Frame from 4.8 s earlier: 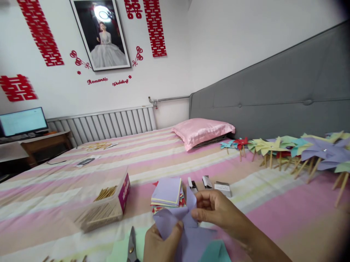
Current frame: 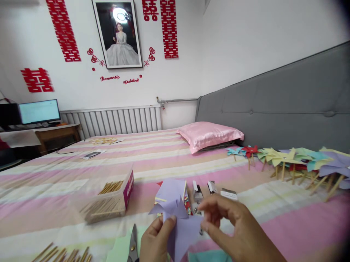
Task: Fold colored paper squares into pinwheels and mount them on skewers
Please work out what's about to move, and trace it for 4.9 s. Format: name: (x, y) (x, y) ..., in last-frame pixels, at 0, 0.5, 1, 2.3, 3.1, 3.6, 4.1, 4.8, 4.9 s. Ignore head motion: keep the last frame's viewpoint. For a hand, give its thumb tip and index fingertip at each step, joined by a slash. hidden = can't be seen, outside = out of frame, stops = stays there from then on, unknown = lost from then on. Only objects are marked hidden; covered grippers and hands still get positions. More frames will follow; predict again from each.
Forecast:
purple paper pinwheel: (178, 222) (178, 221) (177, 213) (183, 210) (170, 210) stops
left hand: (179, 215)/(178, 215) (179, 215)/(176, 216) (180, 216)/(178, 218) (186, 218)/(187, 218) (174, 213)/(173, 213) (175, 212)/(174, 214) (176, 212)/(174, 216) (177, 212)/(175, 213) (176, 213)/(175, 214)
right hand: (204, 224)/(197, 215) (187, 253)/(174, 248) (181, 229)/(182, 238) (188, 216)/(189, 226) (210, 228)/(200, 222) (211, 225)/(204, 225) (206, 214)/(201, 217) (210, 221)/(202, 223) (211, 218)/(203, 220)

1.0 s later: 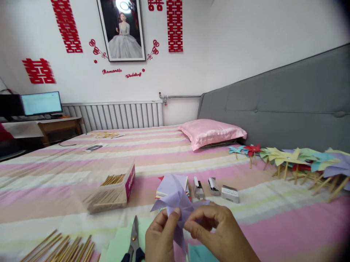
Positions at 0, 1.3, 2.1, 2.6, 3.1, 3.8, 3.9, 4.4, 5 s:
purple paper pinwheel: (179, 206) (185, 203) (172, 203) stops
left hand: (182, 209)/(180, 211) (189, 211)/(189, 212) (176, 206)/(175, 206) (177, 205)/(176, 207) (178, 206)/(175, 209) (179, 205)/(177, 206) stops
right hand: (184, 221)/(184, 230) (191, 210)/(191, 220) (210, 223)/(201, 216) (211, 220)/(203, 219) (207, 209)/(201, 212) (210, 216)/(202, 217) (211, 213)/(203, 215) (205, 208)/(197, 210) (202, 221)/(199, 227)

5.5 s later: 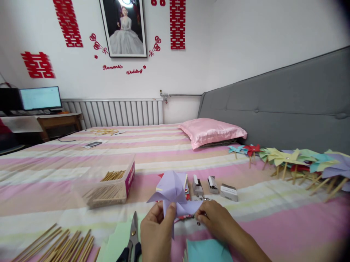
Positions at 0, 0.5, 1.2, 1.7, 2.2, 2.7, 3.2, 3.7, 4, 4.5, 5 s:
purple paper pinwheel: (174, 199) (175, 200) (175, 199) (175, 199) (176, 200) (175, 200) (176, 200) (176, 200) (176, 201) (185, 205) (187, 205)
silver thumbtack: hidden hidden hidden hidden hidden hidden hidden hidden (208, 188) (200, 199) (191, 212)
left hand: (178, 202)/(177, 202) (178, 202)/(176, 203) (179, 202)/(178, 204) (179, 202)/(177, 202) (180, 203)/(178, 203) (178, 202)/(177, 204) (179, 202)/(178, 203) (179, 202)/(177, 204) (179, 203)/(179, 206) (189, 209)/(191, 216) (191, 209)/(193, 214)

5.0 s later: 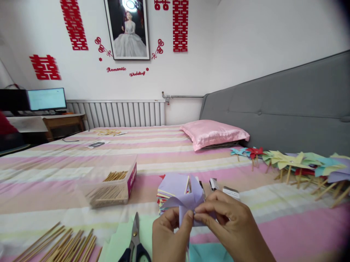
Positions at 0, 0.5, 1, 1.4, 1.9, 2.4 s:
purple paper pinwheel: (189, 207) (190, 207) (190, 208) (193, 207) (194, 208) (197, 209)
left hand: (193, 210)/(195, 216) (192, 210)/(195, 216) (194, 211)/(194, 219) (194, 211)/(194, 223) (194, 214)/(195, 222) (196, 217)/(197, 227)
right hand: (197, 211)/(195, 215) (197, 211)/(196, 219) (198, 210)/(201, 218) (198, 212)/(193, 193) (197, 211)/(187, 200) (197, 209)/(189, 199)

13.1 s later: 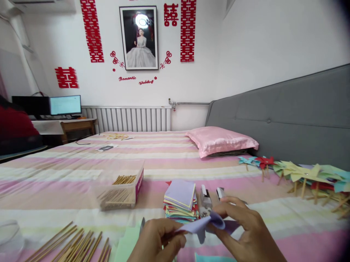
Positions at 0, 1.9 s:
purple paper pinwheel: (207, 225) (189, 254)
left hand: (184, 239)/(194, 245) outside
right hand: (213, 220)/(214, 224) outside

